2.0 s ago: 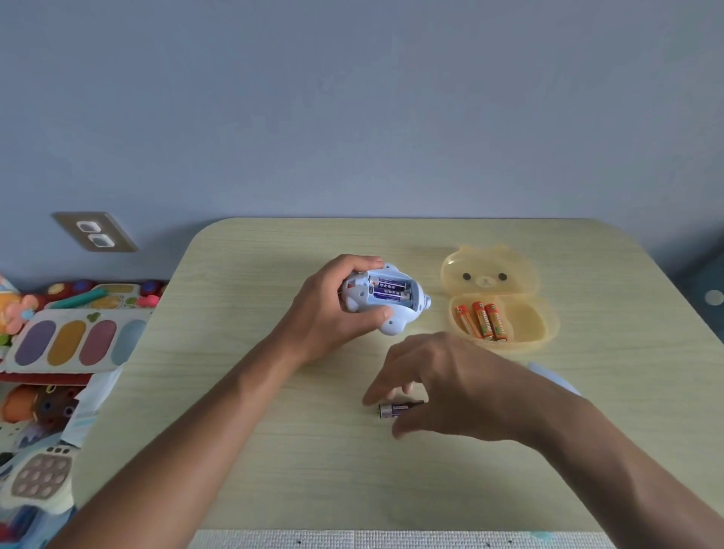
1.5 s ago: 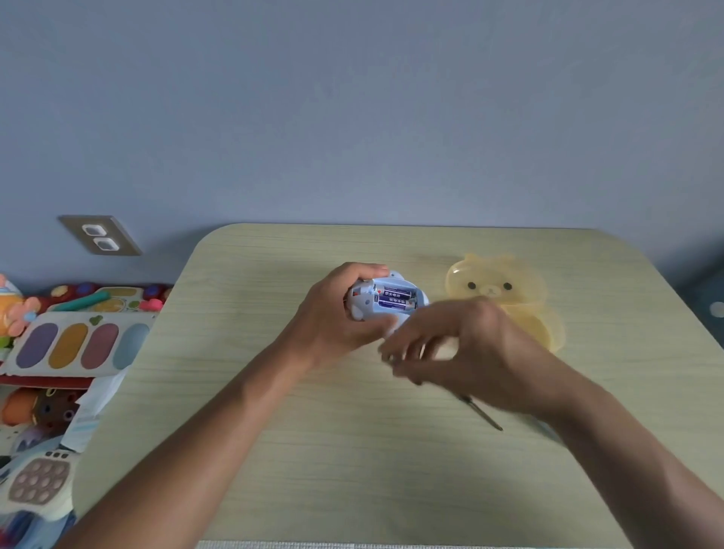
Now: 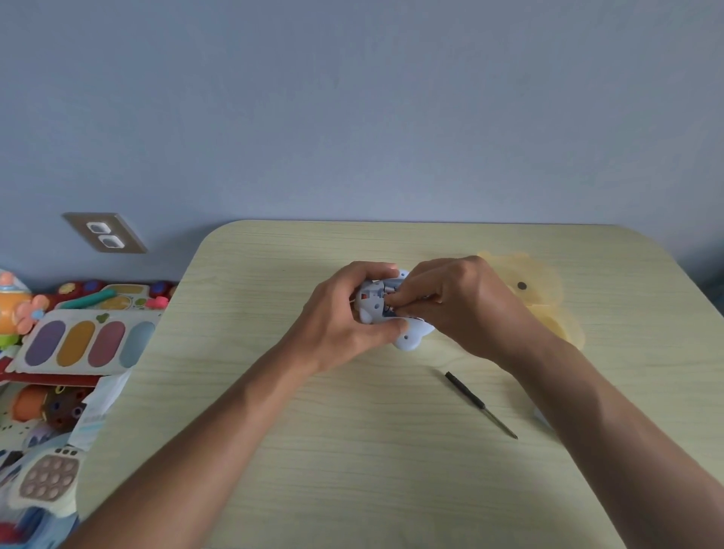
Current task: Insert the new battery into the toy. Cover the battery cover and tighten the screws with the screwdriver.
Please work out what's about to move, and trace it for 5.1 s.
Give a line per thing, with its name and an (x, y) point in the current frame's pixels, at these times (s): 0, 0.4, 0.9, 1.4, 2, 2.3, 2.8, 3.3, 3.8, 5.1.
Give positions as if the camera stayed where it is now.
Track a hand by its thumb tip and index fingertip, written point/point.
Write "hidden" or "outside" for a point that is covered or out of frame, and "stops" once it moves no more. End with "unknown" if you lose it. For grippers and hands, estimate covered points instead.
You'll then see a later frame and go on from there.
purple battery: (391, 308) (392, 306) (406, 311) (407, 311) hidden hidden hidden hidden hidden hidden
light blue battery cover: (541, 418) (541, 418) (541, 418) (583, 413) (413, 295) (415, 300) (413, 302) (412, 299) (406, 300) (407, 305)
small black screwdriver: (480, 404) (480, 404) (480, 404) (480, 404) (480, 404) (480, 404) (480, 404) (480, 404) (480, 404) (430, 263)
right hand: (401, 311)/(394, 309) (404, 310)/(397, 315) (531, 370)/(524, 348) (558, 441)/(538, 375) (414, 313)/(397, 273) (415, 314)/(386, 276) (410, 312)/(377, 285) (425, 329)/(409, 288) (419, 325)/(408, 303) (437, 244)/(422, 237)

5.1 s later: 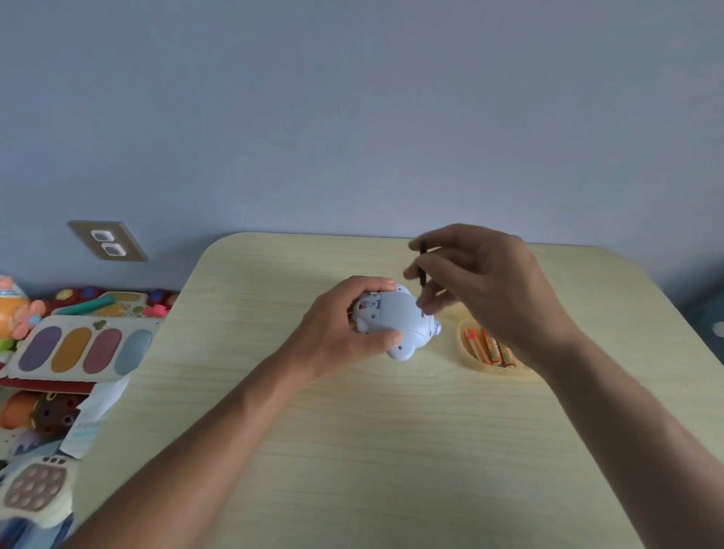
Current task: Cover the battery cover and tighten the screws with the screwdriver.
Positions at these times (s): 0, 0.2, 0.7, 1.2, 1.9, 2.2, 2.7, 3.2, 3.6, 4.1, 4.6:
small black screwdriver: (423, 277) (390, 270) (384, 271) (377, 280) (378, 275) (377, 275) (375, 274) (381, 275) (378, 274) (377, 277) (531, 331)
left hand: (397, 336)/(395, 287) (398, 333)/(390, 290) (396, 332)/(387, 291) (400, 330)/(386, 302) (399, 331)/(382, 308) (400, 330)/(389, 301) (400, 330)/(393, 296) (397, 333)/(389, 303) (397, 331)/(387, 304) (398, 330)/(387, 297) (399, 337)/(395, 288)
right hand: (431, 260)/(417, 253) (408, 254)/(392, 253) (403, 257)/(385, 259) (379, 266)/(391, 268) (392, 252)/(365, 245) (379, 254)/(368, 248) (385, 262)/(362, 254) (399, 253)/(366, 243) (396, 258)/(366, 250) (378, 272)/(380, 280) (518, 320)/(506, 314)

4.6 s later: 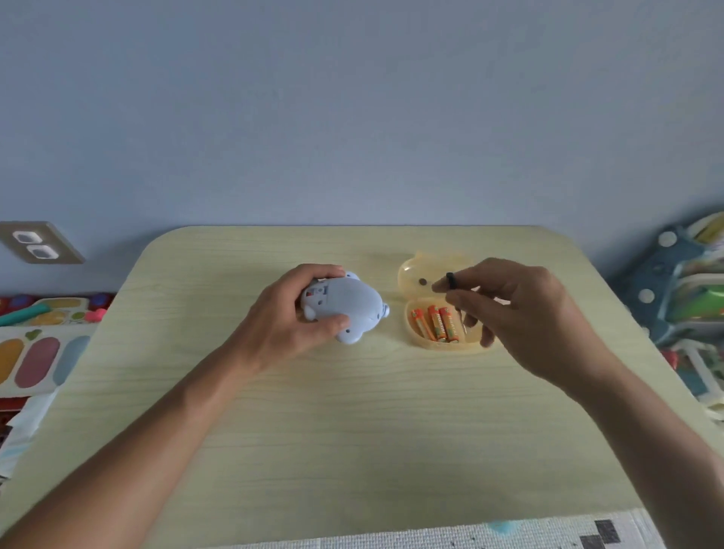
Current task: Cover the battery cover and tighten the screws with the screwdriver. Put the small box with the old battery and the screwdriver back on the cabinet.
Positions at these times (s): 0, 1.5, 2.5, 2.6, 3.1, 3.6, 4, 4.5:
small black screwdriver: (458, 303) (498, 384) (498, 384) (498, 384) (498, 384) (498, 384) (501, 375) (598, 307)
yellow bear-face plastic box: (439, 303) (462, 299) (481, 315) (480, 315) (480, 316) (482, 317) (483, 314) (507, 295)
left hand: (344, 321)/(341, 274) (430, 348)/(414, 247) (446, 310)/(428, 307) (439, 314)/(435, 297) (440, 314)/(433, 279) (474, 344)/(435, 271) (474, 340)/(439, 277) (495, 344)/(457, 282)
right hand: (451, 296)/(440, 290) (478, 350)/(488, 271) (496, 315)/(505, 293) (494, 316)/(498, 286) (493, 319)/(496, 285) (474, 398)/(471, 370) (491, 381)/(498, 377) (580, 331)/(574, 306)

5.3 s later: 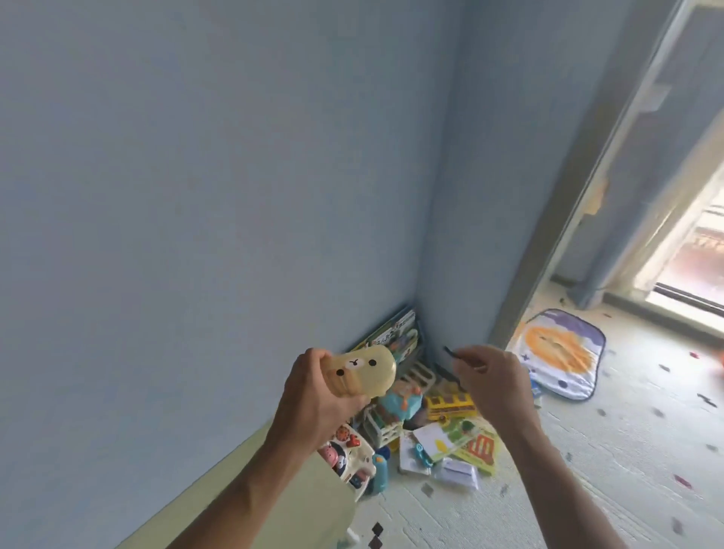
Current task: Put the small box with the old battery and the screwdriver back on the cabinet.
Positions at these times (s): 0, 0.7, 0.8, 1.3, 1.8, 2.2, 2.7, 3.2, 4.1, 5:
small black screwdriver: (452, 353) outside outside outside outside outside outside outside (648, 91) (632, 102)
yellow bear-face plastic box: (359, 372) outside outside outside outside outside outside (710, 116) (640, 102) (623, 107)
left hand: (369, 399)/(334, 357) outside outside outside outside outside outside (718, 122)/(698, 114) (646, 108)/(634, 103) (628, 110)/(617, 105)
right hand: (456, 361)/(450, 353) outside outside outside outside outside outside outside (637, 98)/(632, 98) (622, 109)/(619, 112)

